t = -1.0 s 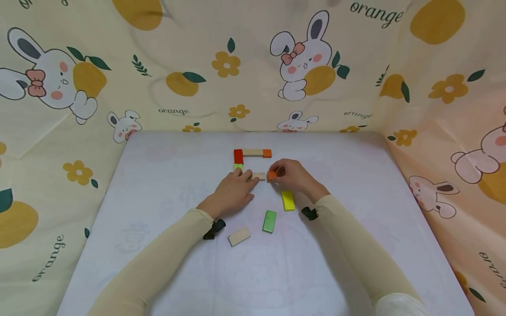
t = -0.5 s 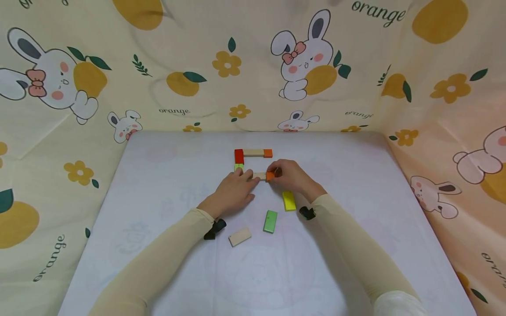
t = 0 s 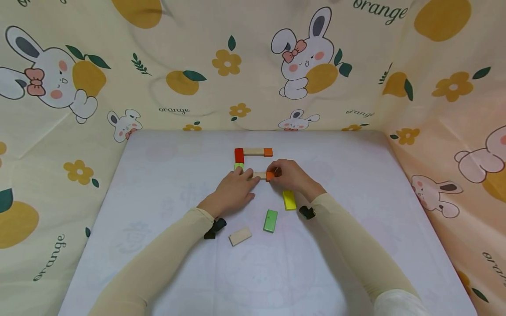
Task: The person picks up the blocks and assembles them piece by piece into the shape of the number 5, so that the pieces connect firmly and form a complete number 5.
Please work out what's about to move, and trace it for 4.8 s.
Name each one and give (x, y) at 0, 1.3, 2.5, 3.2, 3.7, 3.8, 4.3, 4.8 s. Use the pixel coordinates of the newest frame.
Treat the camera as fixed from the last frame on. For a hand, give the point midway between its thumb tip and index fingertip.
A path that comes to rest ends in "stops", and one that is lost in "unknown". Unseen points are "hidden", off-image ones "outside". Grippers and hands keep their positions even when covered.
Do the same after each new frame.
yellow rectangular block: (289, 200) (289, 200) (289, 198) (289, 198) (285, 196) (284, 195) (281, 193) (277, 190)
right hand: (273, 176) (290, 176) (293, 198) (292, 200) (288, 196) (287, 195) (285, 193) (280, 191)

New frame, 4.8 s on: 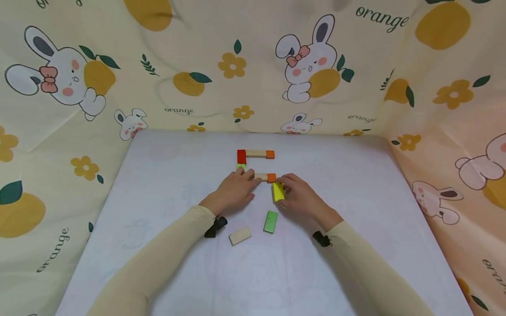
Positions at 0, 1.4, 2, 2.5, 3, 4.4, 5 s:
left hand: (263, 188) (262, 188) (263, 188) (263, 188) (263, 187) (264, 184) (282, 222)
right hand: (281, 192) (275, 192) (276, 191) (277, 184) stops

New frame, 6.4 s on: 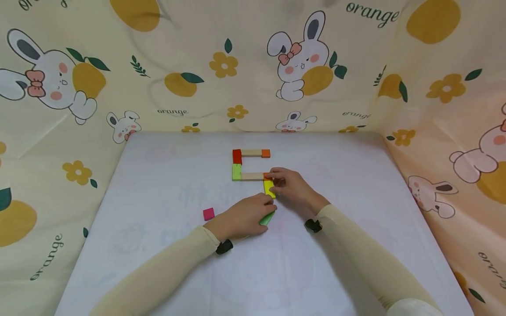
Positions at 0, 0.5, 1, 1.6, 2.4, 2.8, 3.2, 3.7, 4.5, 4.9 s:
green rectangular block: (267, 218) (267, 213) (267, 210) (263, 207) stops
plain wooden rectangular block: (237, 236) (237, 236) (237, 236) (237, 236) (237, 236) (238, 236) (238, 236) (237, 232) (244, 218) (247, 216)
left hand: (277, 219) (275, 214) (275, 211) (267, 208) (247, 237) (246, 236) (244, 236) (244, 233) (250, 218) (253, 215)

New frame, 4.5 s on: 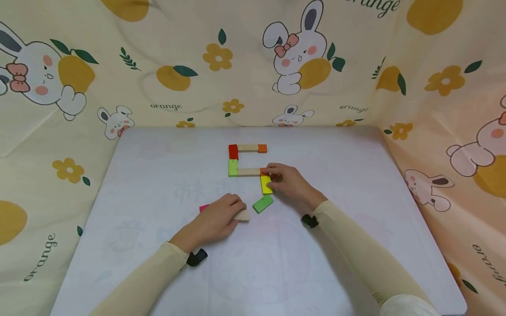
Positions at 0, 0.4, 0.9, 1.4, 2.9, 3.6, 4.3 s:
pink square block: (203, 208) (203, 208) (203, 208) (203, 208) (205, 210) (214, 206) (227, 202)
left hand: (247, 215) (250, 212) (251, 212) (251, 211) (210, 211) (220, 207) (234, 202)
right hand: (269, 178) (269, 178) (268, 179) (271, 199) (262, 215) stops

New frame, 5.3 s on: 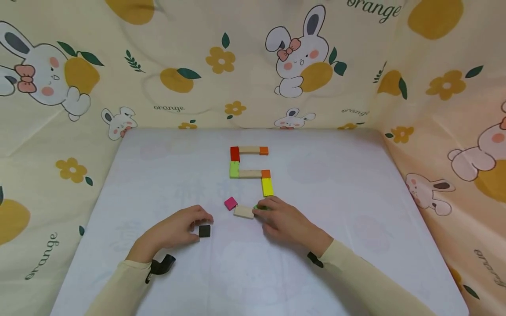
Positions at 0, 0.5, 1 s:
black square block: (205, 231) (205, 231) (213, 201)
left hand: (211, 230) (210, 231) (216, 204)

